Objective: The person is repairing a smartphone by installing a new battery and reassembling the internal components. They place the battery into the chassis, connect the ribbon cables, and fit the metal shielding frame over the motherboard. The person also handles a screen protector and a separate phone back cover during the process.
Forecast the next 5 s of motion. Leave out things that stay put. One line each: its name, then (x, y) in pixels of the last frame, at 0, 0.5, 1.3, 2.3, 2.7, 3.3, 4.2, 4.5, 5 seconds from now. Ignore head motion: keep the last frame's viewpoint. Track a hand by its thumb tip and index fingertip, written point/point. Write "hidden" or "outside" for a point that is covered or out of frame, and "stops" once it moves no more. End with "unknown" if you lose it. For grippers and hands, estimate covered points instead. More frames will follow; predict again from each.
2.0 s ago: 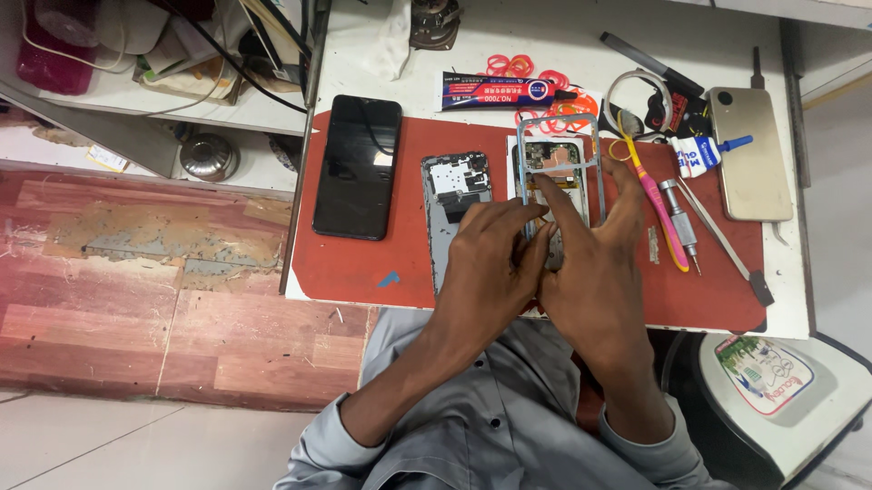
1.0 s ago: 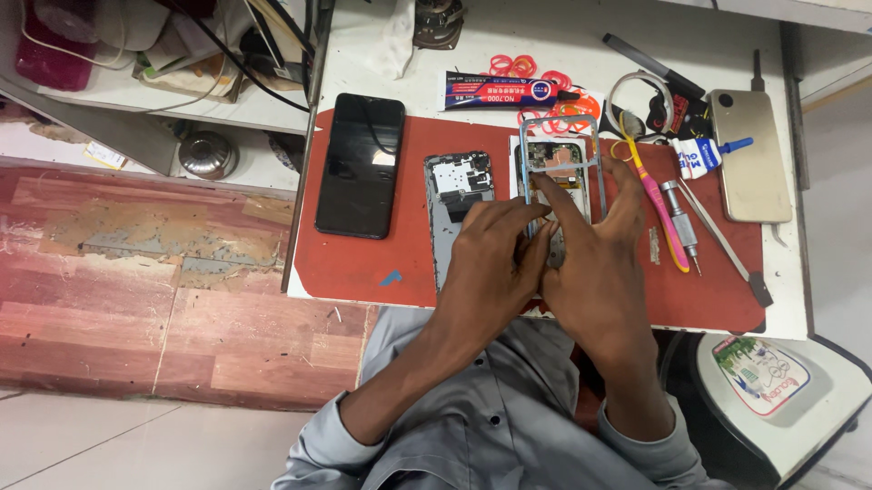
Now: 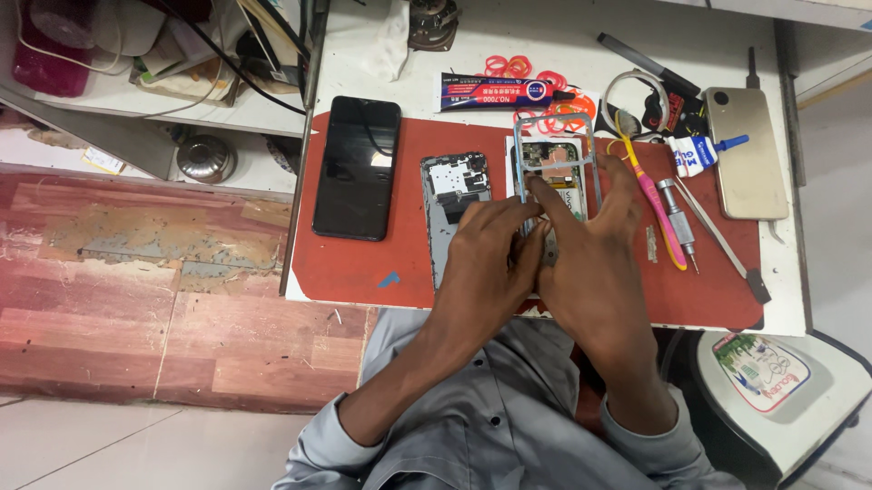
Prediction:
light blue phone frame: (559, 193) (550, 189) (549, 194) (543, 218) (544, 217) (556, 209) (556, 200) stops
black and silver motherboard shield cover: (456, 184) (456, 184) (456, 184) (447, 180) (452, 180) (569, 119) (569, 150) (549, 160) (547, 165)
left hand: (540, 233)/(538, 209) (536, 231)/(533, 204) (543, 232)/(535, 204) (555, 262)/(527, 203) (558, 263)/(524, 198) (588, 282)/(521, 193) (581, 294)/(520, 191) stops
right hand: (543, 250)/(535, 181) (542, 237)/(523, 180) (540, 239)/(527, 180) (474, 173)/(442, 148) (473, 176)/(454, 148) (616, 100)/(611, 70) (581, 138)/(556, 102) (544, 148)/(527, 125) (536, 154)/(528, 131)

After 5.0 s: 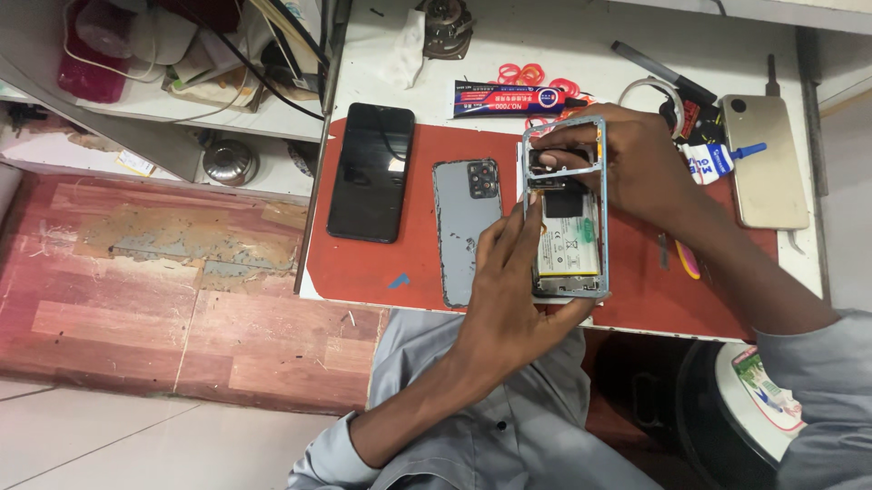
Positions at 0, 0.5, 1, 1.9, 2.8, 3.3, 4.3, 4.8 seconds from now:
light blue phone frame: (567, 210) (571, 212) (569, 221) (565, 221) (567, 223) (583, 221) (648, 234) (645, 244)
open phone chassis with battery: (565, 223) (565, 223) (565, 223) (564, 223) (567, 223) (582, 221) (639, 241) (636, 249)
black and silver motherboard shield cover: (560, 174) (563, 175) (563, 174) (563, 173) (565, 175) (588, 170) (657, 219) (652, 238)
white paper sheet: (520, 188) (520, 188) (520, 188) (520, 188) (526, 205) (541, 197) (690, 180) (687, 202)
left hand: (589, 301)/(533, 200) (592, 303)/(535, 200) (595, 308)/(557, 206) (531, 307)/(557, 280) (512, 309)/(550, 249) (543, 304)/(554, 244) (615, 206)/(624, 166) (614, 217)/(622, 185)
right hand: (549, 163)/(542, 141) (568, 170)/(558, 139) (592, 151)/(578, 131) (580, 158)/(571, 136) (588, 158)/(584, 145) (630, 154)/(610, 111) (717, 214)/(743, 162) (719, 237)/(701, 211)

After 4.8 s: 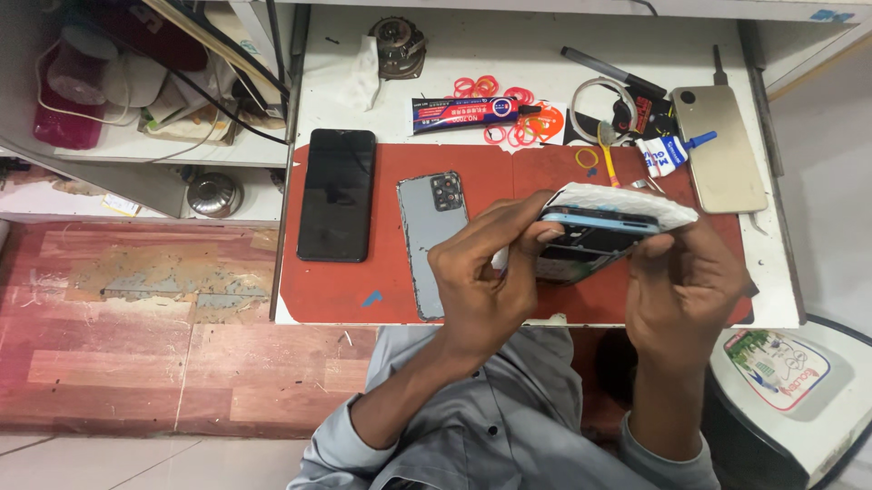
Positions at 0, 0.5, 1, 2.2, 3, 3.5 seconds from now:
light blue phone frame: (583, 245) (586, 248) (573, 232) (558, 237) (554, 238) (547, 235)
open phone chassis with battery: (580, 250) (583, 254) (571, 237) (557, 241) (553, 242) (547, 237)
black and silver motherboard shield cover: (593, 238) (596, 246) (580, 215) (566, 197) (562, 198) (558, 204)
white paper sheet: (616, 201) (621, 217) (601, 177) (576, 150) (575, 151) (567, 161)
left hand: (547, 223)/(549, 192) (546, 237)/(560, 218) (537, 205)/(538, 173) (524, 167)/(534, 154) (522, 171)/(536, 160) (542, 184)/(527, 160)
right hand: (652, 232)/(639, 207) (662, 222)/(644, 218) (645, 209)/(618, 197) (625, 182)/(596, 175) (613, 180)/(597, 165) (606, 196)/(587, 195)

